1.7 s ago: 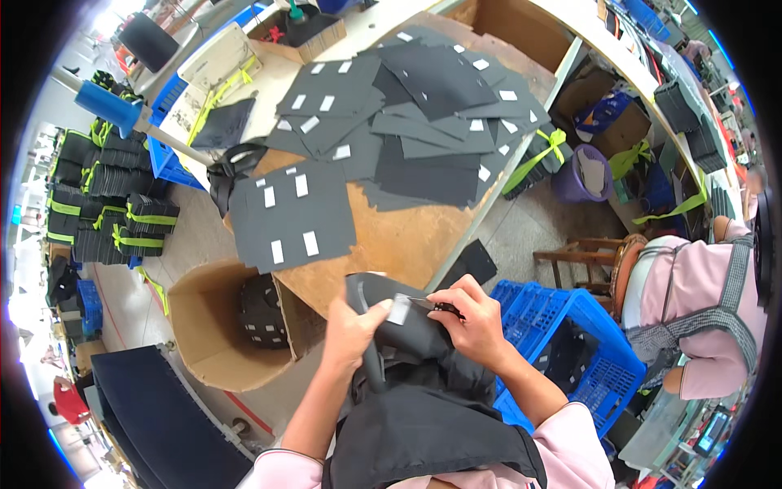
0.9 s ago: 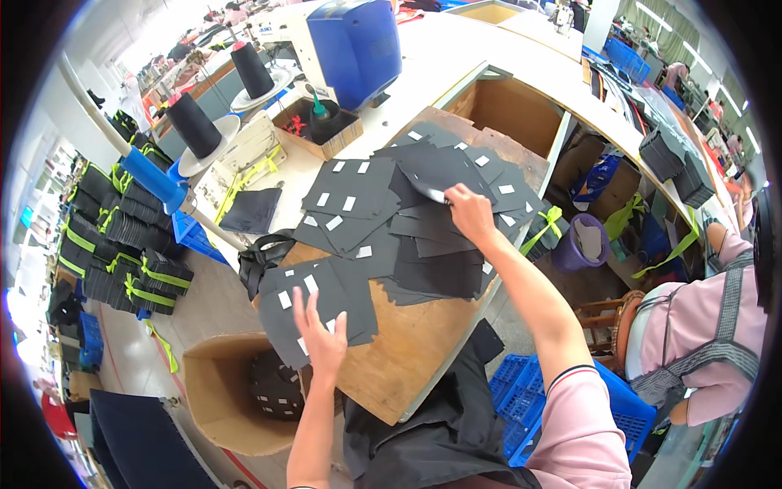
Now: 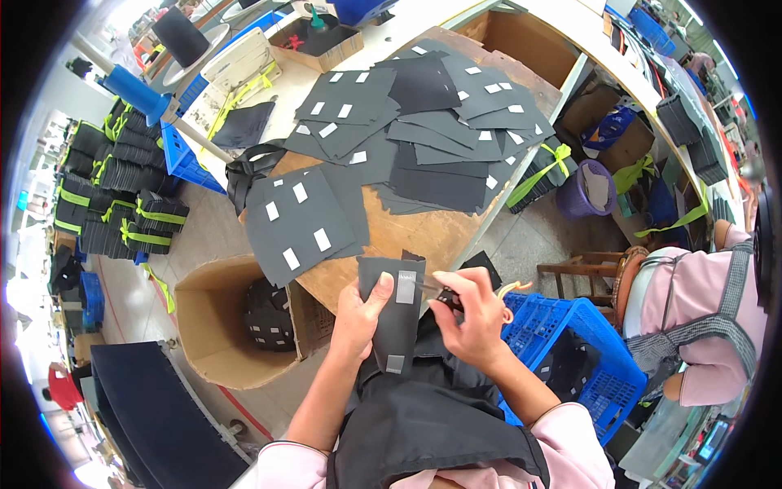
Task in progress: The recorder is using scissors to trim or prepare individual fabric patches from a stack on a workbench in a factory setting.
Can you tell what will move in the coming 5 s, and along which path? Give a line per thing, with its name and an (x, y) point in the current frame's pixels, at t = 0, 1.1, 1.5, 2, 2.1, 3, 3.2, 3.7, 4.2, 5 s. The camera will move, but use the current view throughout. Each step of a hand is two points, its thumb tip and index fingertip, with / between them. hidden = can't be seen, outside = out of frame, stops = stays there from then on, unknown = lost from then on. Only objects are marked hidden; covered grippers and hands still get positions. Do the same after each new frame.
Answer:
black thread snips: (442, 295) (443, 302) (444, 277) (453, 314) (440, 314) (476, 295) (466, 281) (451, 307) stops
dark gray fabric panel with four white patches: (393, 312) (403, 321) (417, 320) (424, 326) (427, 329) (424, 312) (422, 330) stops
left hand: (389, 274)/(398, 276) (396, 288)/(401, 286) (394, 288)/(398, 286) (409, 310)/(408, 303) (414, 314)/(413, 306) (428, 318)/(396, 232) (421, 313)/(418, 303) (424, 316)/(420, 310) (430, 318)/(428, 312) (427, 312)/(416, 297)
right hand: (433, 303)/(443, 274) (432, 308)/(440, 291) (435, 290)/(435, 277) (449, 319)/(457, 299) (446, 321)/(451, 302) (449, 311)/(463, 302) (451, 291)/(466, 266) (458, 317)/(459, 295) (461, 321)/(464, 303) (438, 314)/(446, 299)

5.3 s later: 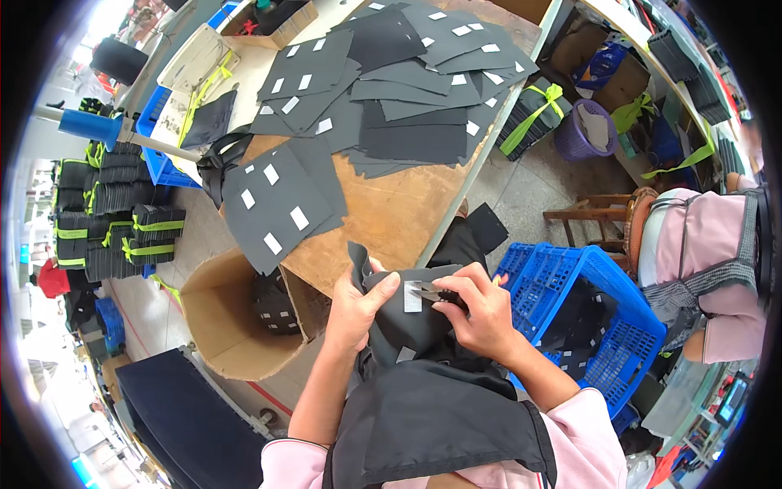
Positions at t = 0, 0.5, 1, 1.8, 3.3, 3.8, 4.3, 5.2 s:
black thread snips: (440, 295) (429, 291) (449, 220) (331, 102) (449, 189) (456, 200) (421, 152) (422, 225)
dark gray fabric panel with four white patches: (406, 312) (403, 304) (343, 258) (290, 195) stops
dark gray fabric panel with four white patches: (304, 67) (304, 67) (304, 67) (298, 63) (413, 100) (410, 109) (396, 191) (383, 266)
dark gray fabric panel with four white patches: (295, 110) (295, 110) (295, 110) (296, 106) (393, 172) (356, 177) stops
left hand: (397, 275)/(383, 274) (394, 271)/(377, 268) (308, 228)/(292, 227) (312, 194)/(292, 175) (331, 166)/(313, 151) (350, 131)/(337, 133) (358, 243)/(360, 239) (374, 233)/(372, 229)
right hand: (443, 302)/(445, 281) (434, 299)/(434, 281) (440, 231)/(443, 202) (337, 111)/(331, 78) (470, 193)/(450, 169) (454, 206)/(443, 185) (414, 147)/(399, 119) (406, 225)/(406, 204)

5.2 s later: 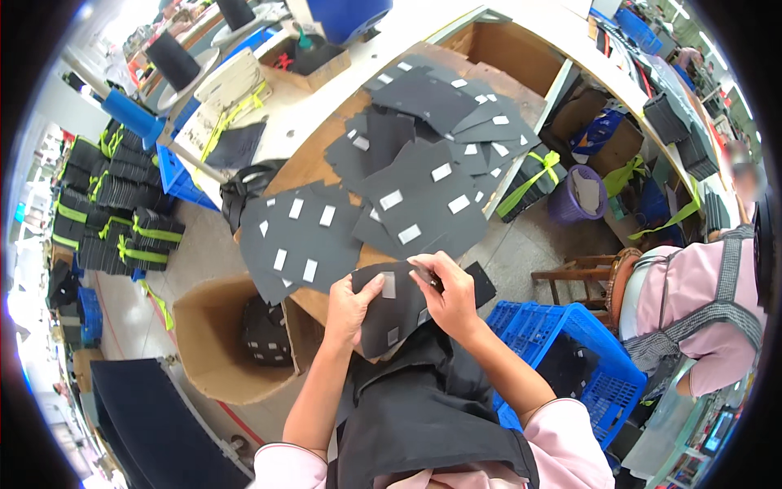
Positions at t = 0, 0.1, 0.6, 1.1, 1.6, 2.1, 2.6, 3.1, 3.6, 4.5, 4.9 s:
black thread snips: (428, 276) (420, 293) (415, 313) (440, 292) (416, 305) (422, 320) (442, 335) (440, 305) (438, 326) (444, 337) (443, 335)
dark gray fabric panel with four white patches: (393, 308) (388, 323) (387, 336) (389, 339) (390, 348) (397, 348) (397, 321) (401, 343) stops
left hand: (382, 279)/(380, 275) (385, 287)/(386, 284) (387, 310)/(391, 308) (390, 310)/(394, 310) (418, 327)/(403, 293) (402, 323)/(405, 314) (388, 300)/(390, 291) (415, 339)/(406, 311) (402, 327)/(393, 308) (407, 335)/(399, 318) (406, 331)/(400, 319)
right hand: (413, 275)/(416, 257) (413, 296)/(416, 276) (424, 321)/(420, 307) (433, 301)/(437, 290) (400, 312)/(414, 308) (431, 328)/(430, 311) (433, 333)/(427, 344) (423, 316)/(423, 303) (440, 336)/(443, 317) (446, 344)/(451, 327) (438, 345)/(446, 324)

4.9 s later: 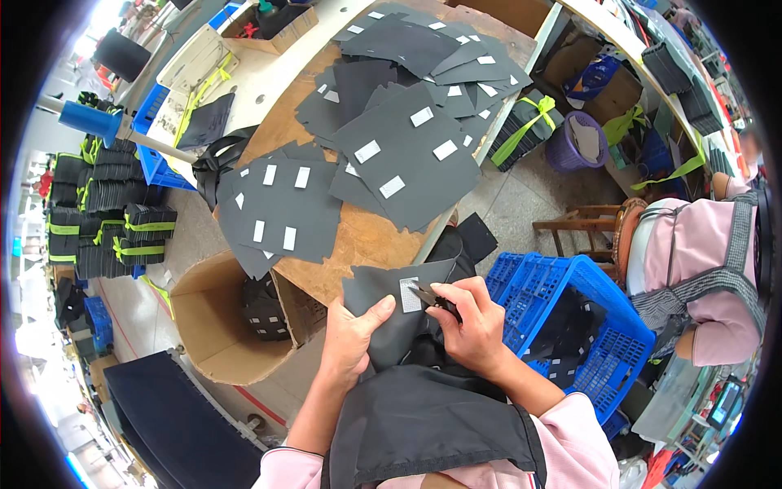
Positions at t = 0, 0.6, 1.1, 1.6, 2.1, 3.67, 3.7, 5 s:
black thread snips: (436, 300) (435, 297) (431, 293) (435, 280) (440, 278) (407, 242) (406, 252) (421, 285)
dark gray fabric panel with four white patches: (392, 311) (393, 308) (395, 309) (390, 305) (389, 309) (270, 201) stops
dark gray fabric panel with four white patches: (407, 152) (407, 152) (407, 152) (407, 152) (407, 152) (393, 176) (392, 185) (369, 315)
left hand: (393, 298)/(388, 283) (393, 296)/(389, 283) (396, 297)/(389, 281) (375, 278)/(379, 270) (379, 291)/(377, 277) (354, 198)/(340, 189) (358, 193)/(346, 186) (398, 306)/(400, 285)
right hand: (431, 310)/(438, 287) (433, 307)/(440, 284) (430, 302)/(435, 280) (440, 294)/(435, 275) (427, 289)/(436, 261) (421, 237)/(413, 227) (419, 246)/(410, 237) (429, 293)/(422, 275)

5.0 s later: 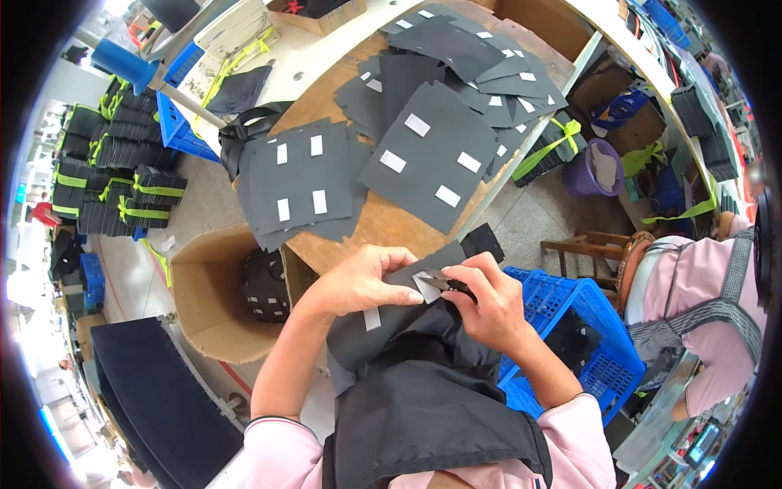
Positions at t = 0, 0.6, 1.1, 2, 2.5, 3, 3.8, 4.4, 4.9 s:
black thread snips: (445, 284) (462, 283) (473, 260) (431, 301) (432, 305) (458, 299) (461, 229) (424, 287) (422, 297)
dark gray fabric panel with four white patches: (393, 306) (394, 309) (388, 311) (382, 316) (384, 317) (395, 277) (381, 300) (377, 316) (374, 320)
left hand: (421, 301)/(423, 281) (425, 304)/(425, 286) (398, 328)/(400, 301) (407, 313)/(400, 300) (410, 316)/(404, 302) (398, 293)/(395, 271) (311, 315)/(330, 258) (378, 275)/(385, 271) (378, 283)/(384, 281)
right hand: (450, 292)/(448, 274) (453, 293)/(460, 269) (451, 272)/(462, 265) (443, 312)/(438, 292) (444, 314)/(440, 295) (449, 304)/(431, 298) (431, 253)/(426, 238) (423, 294)/(424, 273) (424, 305)/(418, 288)

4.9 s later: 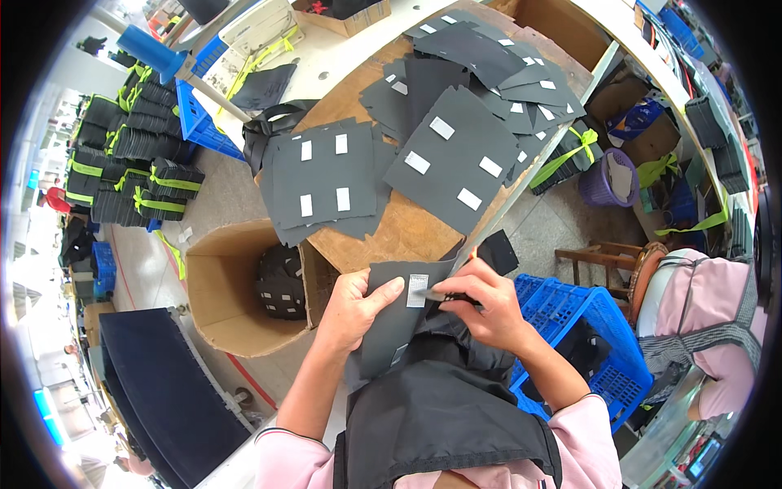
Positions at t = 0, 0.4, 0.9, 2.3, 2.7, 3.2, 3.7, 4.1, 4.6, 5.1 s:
black thread snips: (444, 296) (433, 283) (445, 297) (451, 299) (457, 274) (481, 291) (443, 288) (453, 294) (458, 298) (448, 297)
right hand: (445, 305)/(441, 286) (452, 297)/(449, 282) (454, 307)/(454, 288) (448, 306)/(451, 286) (457, 292)/(448, 265) (462, 292)/(477, 269) (452, 301)/(452, 285) (450, 304)/(454, 281) (455, 308)/(458, 284) (450, 306)/(452, 287)

